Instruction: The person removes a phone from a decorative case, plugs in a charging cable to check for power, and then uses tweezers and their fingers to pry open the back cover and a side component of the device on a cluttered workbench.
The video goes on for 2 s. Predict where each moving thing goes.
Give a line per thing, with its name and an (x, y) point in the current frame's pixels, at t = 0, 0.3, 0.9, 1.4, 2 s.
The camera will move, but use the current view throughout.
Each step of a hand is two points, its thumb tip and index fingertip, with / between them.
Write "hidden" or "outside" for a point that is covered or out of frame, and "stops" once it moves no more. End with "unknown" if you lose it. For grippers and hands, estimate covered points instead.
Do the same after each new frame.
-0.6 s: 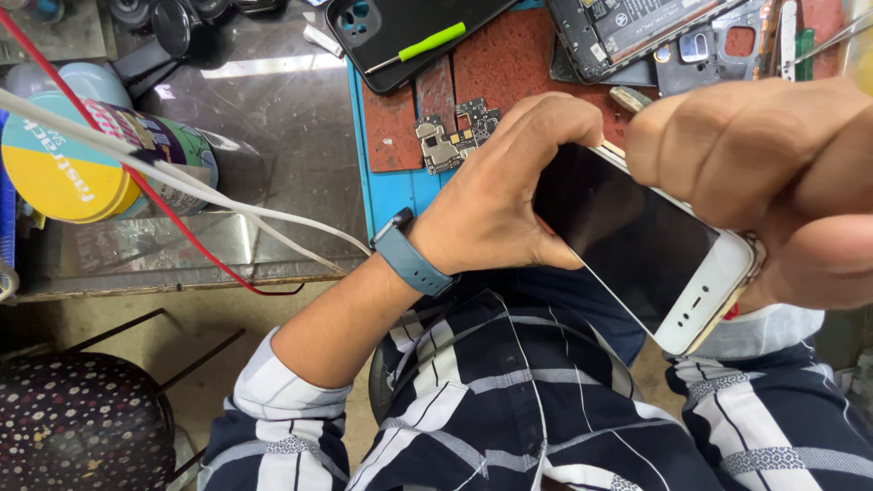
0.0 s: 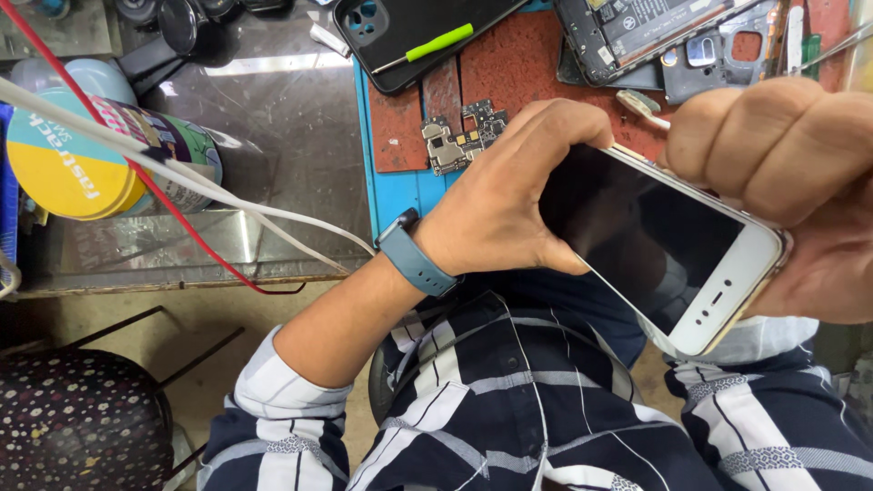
white smartphone in a decorative case: (657, 243) (659, 246) (650, 224) (647, 216) (622, 179)
left hand: (584, 269)/(594, 141) (588, 276)/(595, 141) (581, 257)/(594, 124) (585, 254)/(591, 113) (562, 199)/(570, 132)
right hand: outside/(787, 236) (872, 265)/(775, 243) (845, 383)/(778, 248) (720, 276)/(758, 212) (742, 191)/(759, 152)

